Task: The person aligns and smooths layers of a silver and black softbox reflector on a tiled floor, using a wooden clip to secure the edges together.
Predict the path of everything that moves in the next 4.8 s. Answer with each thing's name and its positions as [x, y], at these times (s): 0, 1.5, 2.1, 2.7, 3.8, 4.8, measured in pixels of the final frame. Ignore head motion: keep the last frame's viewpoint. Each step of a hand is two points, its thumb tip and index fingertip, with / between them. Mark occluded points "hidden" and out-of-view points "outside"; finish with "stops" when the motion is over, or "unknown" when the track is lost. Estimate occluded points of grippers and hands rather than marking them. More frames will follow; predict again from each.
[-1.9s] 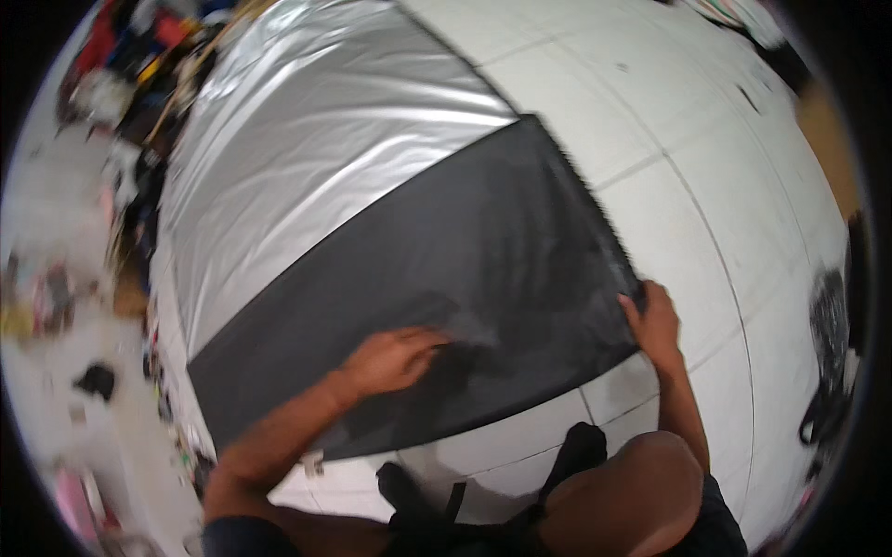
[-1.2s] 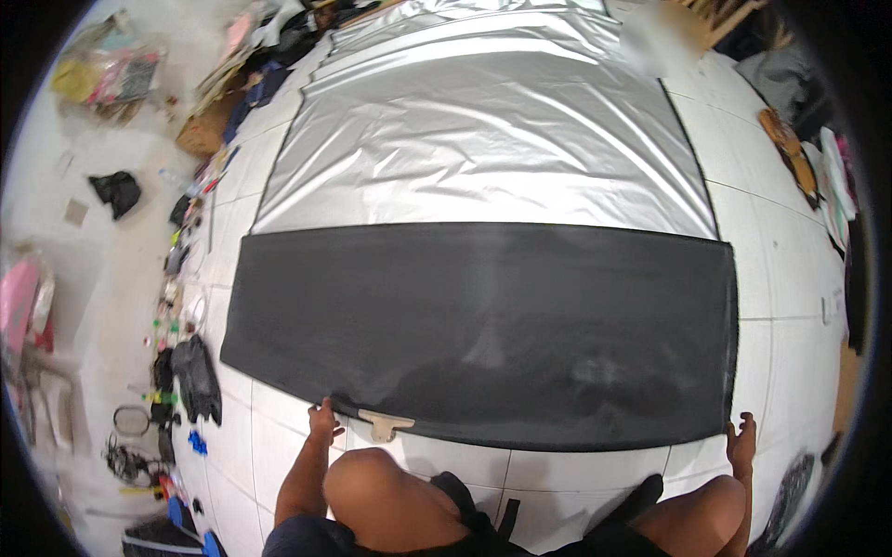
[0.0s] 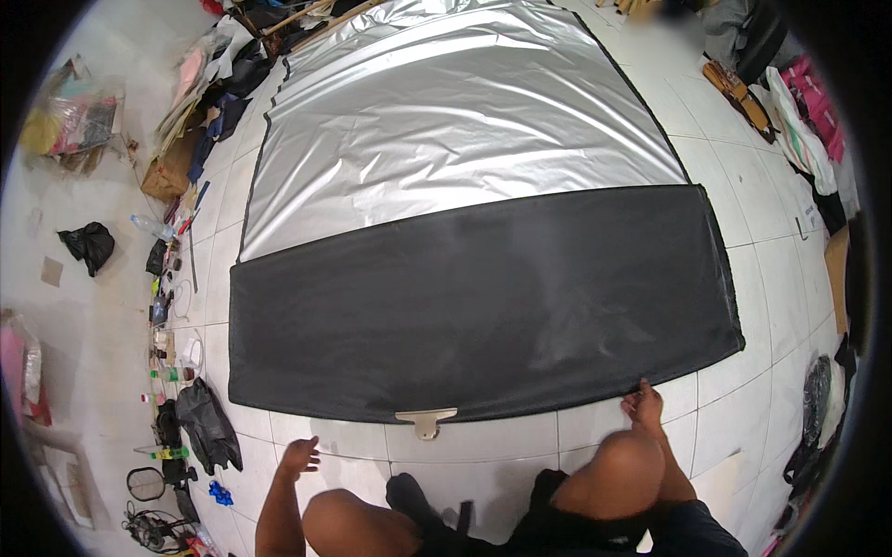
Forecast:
black and silver fabric sheet: [467, 237] [432, 336] [484, 228] [501, 229] [430, 267] [498, 268]
large metal bulldog clip: [426, 421] [360, 312] [408, 248] stops
left hand: [316, 438]/[316, 445] [209, 328]/[196, 333] [371, 391]/[351, 365] [372, 395]/[357, 369] [290, 414]/[299, 408] [332, 412]/[307, 401]
right hand: [643, 379]/[638, 387] [717, 252]/[734, 245] [542, 382]/[557, 346] [540, 392]/[559, 357] [693, 375]/[683, 370] [646, 371]/[673, 360]

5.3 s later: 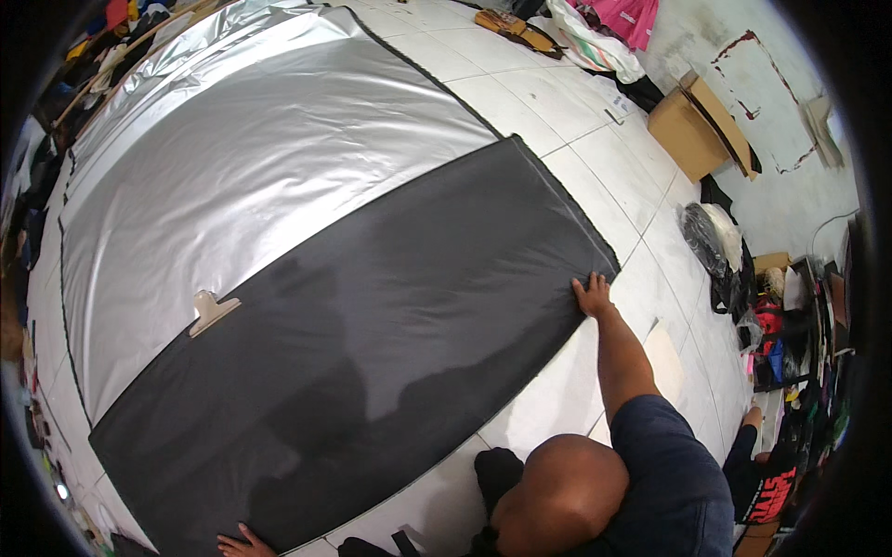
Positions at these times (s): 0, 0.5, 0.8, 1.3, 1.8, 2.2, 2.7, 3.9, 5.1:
black and silver fabric sheet: [307, 272] [253, 333] [219, 353] [209, 352] [209, 355] [223, 339] [264, 313] [303, 286] [279, 260]
large metal bulldog clip: [212, 312] [212, 312] [212, 312] [206, 320] [203, 305] [548, 359] [566, 415] [533, 371] [372, 188]
left hand: [243, 525]/[217, 536] [255, 527]/[226, 539] [266, 524]/[237, 539] [230, 536]/[214, 547] [228, 536]/[211, 548] [228, 551]/[241, 556] [224, 548]/[225, 542] [235, 552]/[233, 543] [277, 498]/[241, 487]
right hand: [575, 281]/[596, 272] [357, 266]/[353, 235] [264, 273]/[264, 242] [214, 295]/[230, 282] [188, 263]/[214, 270] [528, 346]/[540, 324] [566, 417]/[564, 407] [571, 312]/[569, 312] [439, 390]/[435, 348]

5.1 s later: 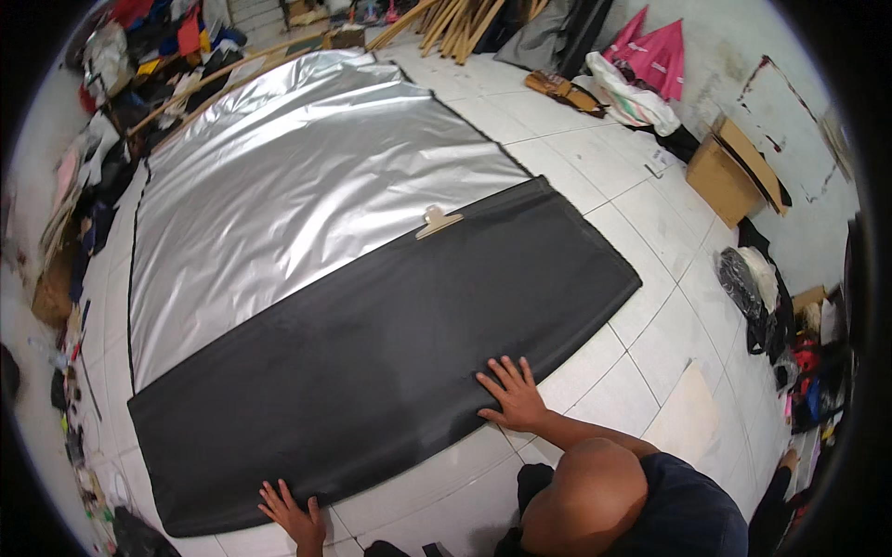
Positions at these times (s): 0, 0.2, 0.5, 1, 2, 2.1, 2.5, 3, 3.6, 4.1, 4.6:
black and silver fabric sheet: [355, 285] [354, 270] [368, 271] [372, 281] [309, 341] [288, 355] [274, 356] [270, 366] [385, 307] [421, 289] [365, 321]
large metal bulldog clip: [438, 221] [438, 221] [438, 221] [438, 221] [438, 221] [438, 221] [438, 221] [438, 221] [438, 221] [438, 221] [437, 254]
left hand: [311, 496]/[278, 480] [299, 476]/[269, 459] [305, 485]/[275, 466] [246, 524]/[245, 542] [239, 540]/[245, 533] [217, 550]/[225, 543] [200, 540]/[210, 541] [198, 555]/outside [317, 533]/[279, 524] [310, 531]/[270, 516] [316, 533]/[274, 515]
right hand: [482, 410]/[482, 373] [462, 391]/[464, 355] [466, 398]/[470, 362] [551, 382]/[565, 376] [618, 348]/[607, 350] [609, 349]/[597, 352] [595, 345]/[605, 320] [542, 383]/[562, 344] [564, 374]/[584, 351] [625, 296]/[643, 297] [438, 241]/[447, 237]

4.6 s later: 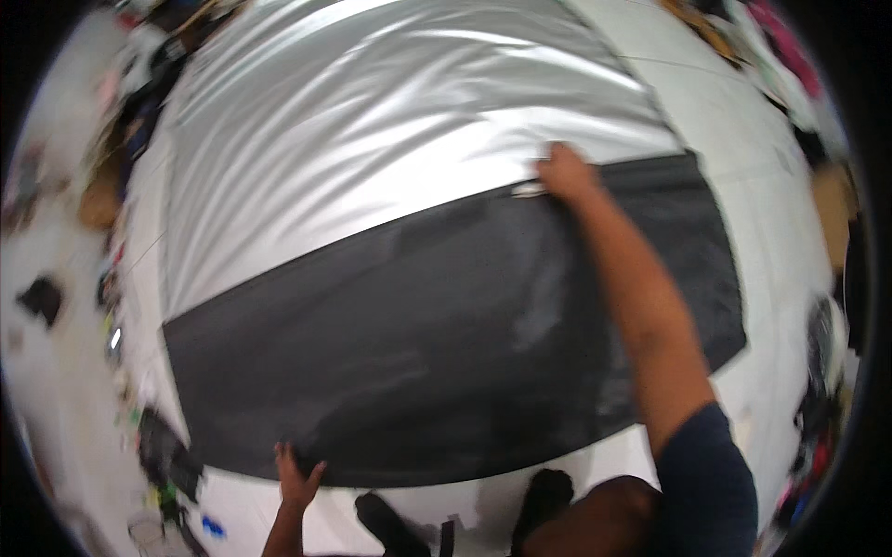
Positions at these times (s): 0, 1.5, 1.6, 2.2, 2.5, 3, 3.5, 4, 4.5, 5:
black and silver fabric sheet: [432, 237] [462, 249] [460, 249] [400, 286] [367, 374] [394, 245] [421, 185] [431, 198] [392, 212] [341, 255]
large metal bulldog clip: [535, 184] [632, 416] [633, 415] [659, 449] [740, 448] [546, 150] stops
left hand: [323, 465]/[287, 440] [269, 466]/[277, 460] [267, 464]/[275, 458] [245, 477]/[244, 471] [182, 471]/[178, 464] [310, 432]/[282, 410] [310, 389]/[283, 365] [307, 421]/[279, 405] [252, 420]/[260, 411] [257, 441]/[261, 436]
right hand: [540, 163]/[553, 158] [642, 433]/[622, 438] [643, 431]/[621, 436] [734, 387]/[731, 381] [794, 336]/[792, 320] [554, 388]/[572, 349] [525, 348]/[544, 302] [550, 387]/[576, 350] [655, 326]/[644, 322] [677, 350]/[669, 345]

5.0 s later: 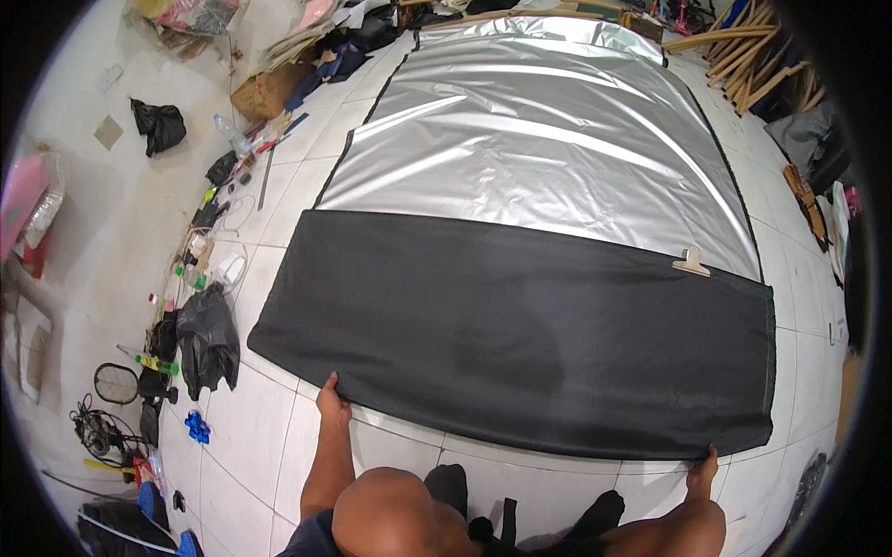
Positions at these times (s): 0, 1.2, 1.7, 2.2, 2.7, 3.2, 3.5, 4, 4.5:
black and silver fabric sheet: [530, 258] [651, 277] [601, 282] [606, 288] [661, 305] [712, 334] [720, 332] [745, 346] [747, 347]
large metal bulldog clip: [691, 263] [691, 263] [679, 263] [702, 248] [710, 486] [696, 504] stops
left hand: [332, 373]/[335, 371] [415, 402]/[392, 368] [407, 407]/[382, 370] [407, 403]/[387, 365] [605, 267]/[603, 252] [658, 272]/[659, 252] [672, 269]/[666, 247] [761, 290]/[756, 281] [760, 282]/[751, 281]
right hand: [711, 443]/[704, 440] [755, 421]/[761, 429] [679, 254]/[683, 249] [715, 230]/[706, 238] [716, 476]/[710, 487] [754, 450]/[750, 459] [754, 446]/[752, 455] stops

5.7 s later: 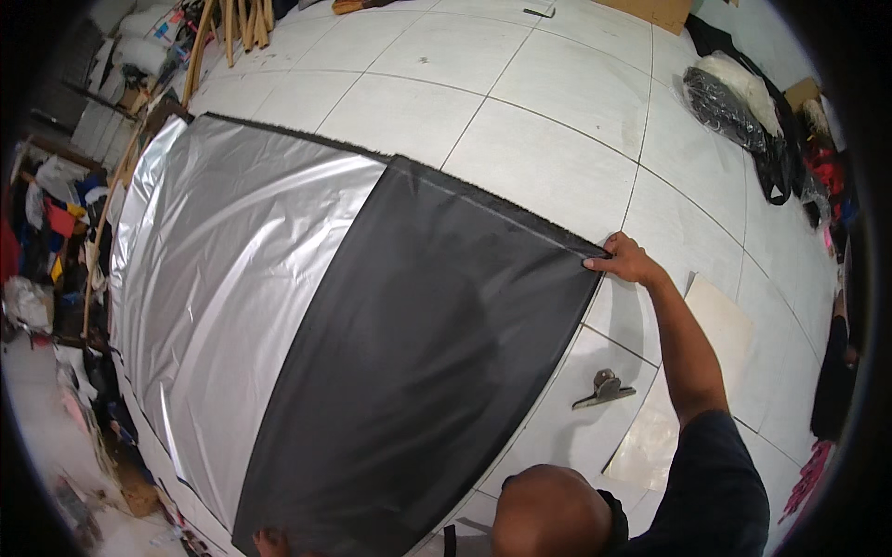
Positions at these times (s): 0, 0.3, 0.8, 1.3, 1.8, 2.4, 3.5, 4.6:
black and silver fabric sheet: [334, 327] [312, 364] [290, 446] [281, 478] [267, 514] [265, 499] [312, 382] [333, 370]
large metal bulldog clip: [605, 391] [605, 391] [605, 391] [605, 391] [605, 391] [605, 391] [605, 391] [511, 438]
left hand: [287, 533]/[273, 526] outside outside outside outside outside outside outside
right hand: [588, 263]/[606, 258] [596, 251]/[605, 248] [558, 359]/[573, 351] [534, 332]/[553, 314] [333, 441]/[315, 422] [294, 493]/[273, 469] [597, 390]/[626, 349] [539, 431]/[541, 431]

